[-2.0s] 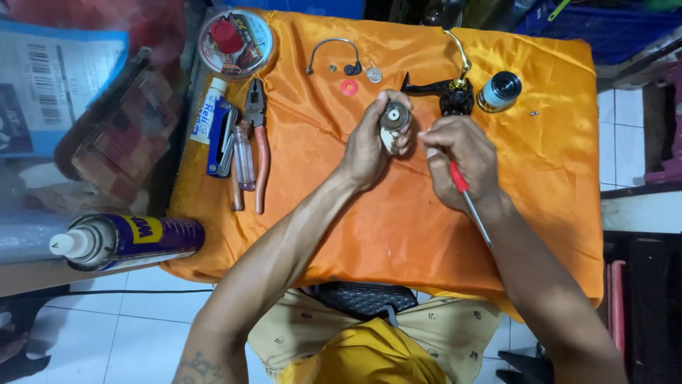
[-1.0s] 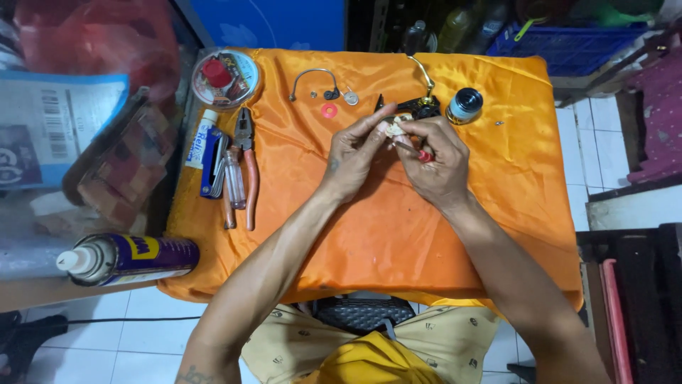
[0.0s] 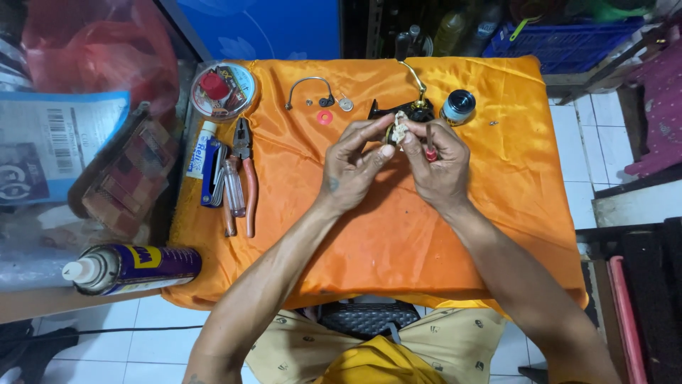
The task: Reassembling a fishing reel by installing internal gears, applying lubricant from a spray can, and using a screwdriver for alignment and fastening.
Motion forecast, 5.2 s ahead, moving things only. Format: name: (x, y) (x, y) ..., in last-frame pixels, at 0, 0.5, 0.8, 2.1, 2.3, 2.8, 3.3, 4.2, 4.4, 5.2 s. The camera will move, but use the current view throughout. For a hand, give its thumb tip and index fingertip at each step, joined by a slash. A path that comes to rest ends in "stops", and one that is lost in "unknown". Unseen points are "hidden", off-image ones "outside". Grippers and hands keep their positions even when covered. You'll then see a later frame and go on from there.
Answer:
round metal reel gear: (392, 133) (387, 135) (393, 135) (377, 122) (365, 116) (369, 122) (363, 120) (360, 163) (356, 172) (359, 155)
red-handled screwdriver: (430, 153) (429, 148) (429, 152) (432, 141) (434, 139) (399, 170) (407, 171) (439, 149) (425, 157) (397, 176)
crumpled white tissue: (400, 128) (397, 138) (399, 120) (401, 129) (399, 130) (365, 155) (377, 151) (409, 130) (394, 141) (354, 136)
left hand: (392, 147)/(386, 114) (392, 147)/(381, 118) (391, 148)/(384, 120) (382, 137)/(366, 101) (356, 118)/(362, 98) (352, 121)/(378, 108) (347, 119)/(373, 106) (361, 119)/(375, 136) (350, 114)/(374, 130) (339, 116)/(365, 102)
right hand: (407, 132)/(407, 119) (395, 142)/(394, 135) (402, 133)/(397, 121) (411, 133)/(407, 131) (411, 132)/(408, 130) (382, 157)/(369, 152) (384, 152)/(373, 147) (401, 131)/(405, 122) (393, 142)/(398, 131) (360, 177)/(361, 147)

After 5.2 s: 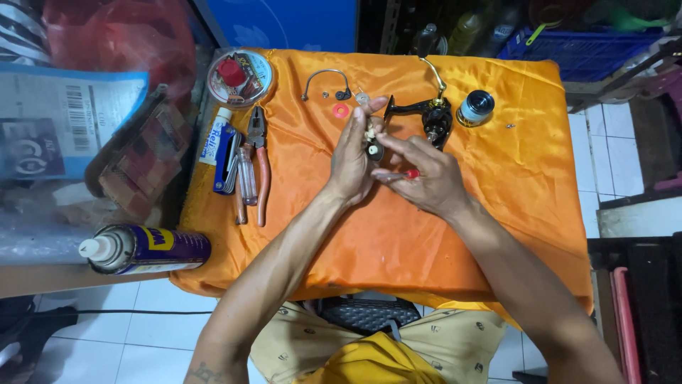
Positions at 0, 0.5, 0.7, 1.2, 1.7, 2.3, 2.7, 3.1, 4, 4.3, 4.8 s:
round metal reel gear: (374, 150) (390, 143) (400, 136) (402, 134) (395, 140) (409, 132) (408, 135) (407, 133) (410, 143) (409, 136) (398, 142)
red-handled screwdriver: (412, 174) (428, 166) (436, 163) (438, 161) (432, 163) (439, 155) stops
crumpled white tissue: (371, 131) (373, 128) (375, 137) (380, 160) (384, 159) (382, 124) (397, 134) (383, 134) (387, 134) (373, 124) (387, 161)
left hand: (358, 110)/(384, 97) (360, 111)/(375, 97) (379, 118)/(385, 98) (388, 119)/(396, 110) (386, 118)/(405, 136) (393, 129)/(391, 107) (399, 134)/(403, 115) (397, 134)/(397, 118) (401, 137)/(402, 119) (371, 122)/(386, 122) (386, 120)/(415, 130)
right hand: (374, 173)/(378, 142) (385, 157)/(391, 126) (388, 152)/(398, 119) (401, 148)/(413, 118) (389, 154)/(401, 121) (410, 143)/(413, 112) (405, 144)/(407, 120) (406, 142)/(408, 119) (414, 142)/(402, 117) (421, 139)/(424, 114) (398, 143)/(401, 126)

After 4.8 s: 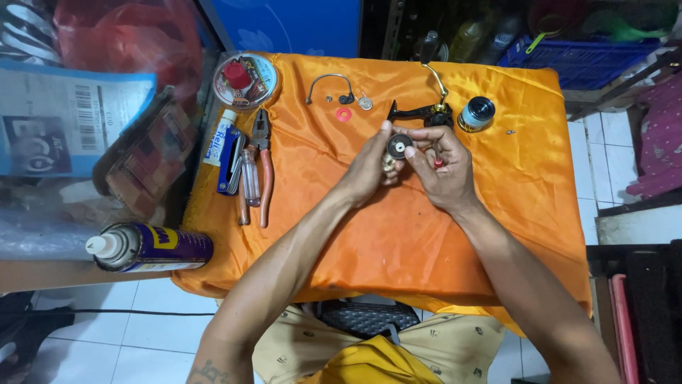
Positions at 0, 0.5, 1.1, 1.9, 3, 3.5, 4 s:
round metal reel gear: (400, 146) (406, 138) (394, 141) (370, 125) (373, 120) (382, 130) (381, 133)
red-handled screwdriver: (438, 162) (447, 159) (440, 156) (429, 162) (398, 184) (405, 182) (405, 182)
crumpled white tissue: (389, 165) (389, 163) (389, 161) (369, 150) (371, 142) (372, 149) hidden
WD-40 spray can: (153, 246) (153, 246) (153, 246) (153, 246) (153, 246) (153, 246) (299, 173)
left hand: (388, 125)/(416, 135) (382, 120)/(400, 120) (384, 120)/(411, 131) (357, 106)/(392, 118) (365, 114)/(381, 105) (395, 142)/(391, 115) (398, 155)/(399, 116)
right hand: (400, 147)/(403, 131) (416, 140)/(420, 126) (406, 144)/(411, 131) (401, 156)/(396, 147) (357, 198)/(357, 177) (130, 296)/(111, 214) (272, 216)/(292, 136)

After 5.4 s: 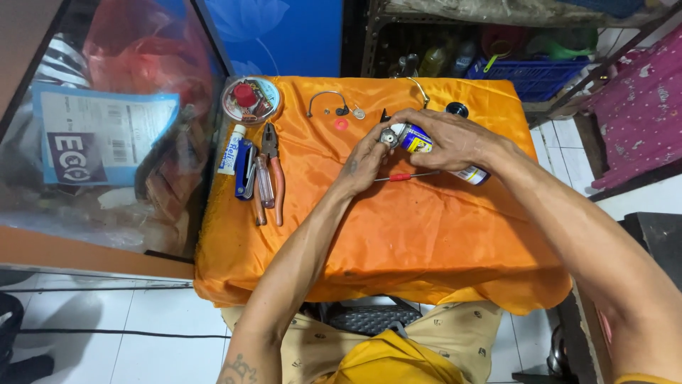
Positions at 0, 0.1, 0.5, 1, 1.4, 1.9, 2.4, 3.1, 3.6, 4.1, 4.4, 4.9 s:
round metal reel gear: (388, 137) (389, 137) (389, 137) (387, 136) (394, 139) (382, 143) (372, 136) (373, 128) (382, 136) stops
red-handled screwdriver: (400, 177) (400, 177) (400, 177) (400, 177) (400, 177) (400, 177) (390, 181) (436, 150) (434, 142) (427, 151) (432, 149) (425, 165)
WD-40 spray can: (435, 150) (435, 150) (428, 129) (204, 224) (194, 226) stops
left hand: (382, 146)/(397, 125) (383, 146)/(398, 127) (394, 141)/(402, 122) (391, 147)/(398, 123) (397, 154)/(411, 123) (379, 144)/(399, 130) (369, 142)/(382, 125) (371, 126)/(383, 115) (378, 126)/(392, 128) (382, 123)/(393, 133) (377, 124)/(389, 136) (375, 139)/(389, 134)
right hand: (410, 160)/(390, 119) (412, 159)/(391, 118) (402, 129)/(396, 76) (196, 254)/(179, 197) (188, 255)/(177, 196) (319, 201)/(320, 172) (392, 184)/(393, 178) (418, 145)/(419, 146) (419, 135)/(406, 136) (402, 144)/(407, 144) (408, 140)/(415, 141) (404, 152)/(397, 147)

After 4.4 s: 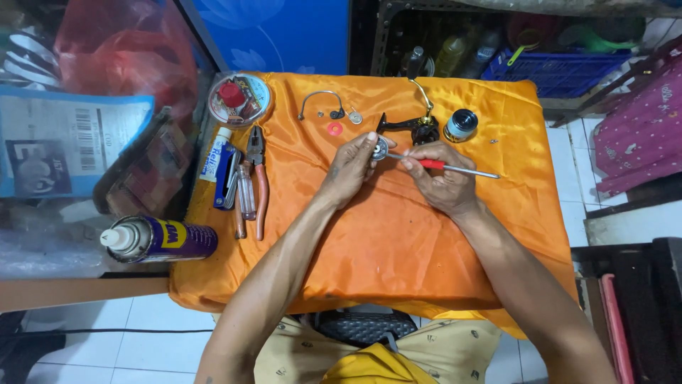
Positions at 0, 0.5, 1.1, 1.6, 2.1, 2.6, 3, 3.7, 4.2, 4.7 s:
red-handled screwdriver: (432, 164) (424, 182) (422, 183) (420, 186) (424, 182) (427, 178) (427, 176) (422, 185) (425, 178) (422, 184)
left hand: (373, 133)/(386, 147) (371, 148)/(387, 142) (373, 153)/(390, 146) stops
right hand: (405, 155)/(412, 155) (400, 166)/(393, 161) (394, 168)/(395, 167) (394, 170)/(398, 171) (399, 168)/(403, 168) (400, 162)/(409, 165) (402, 161)/(410, 163) (396, 172)/(404, 172) (400, 163)/(408, 163) (396, 169)/(403, 170)

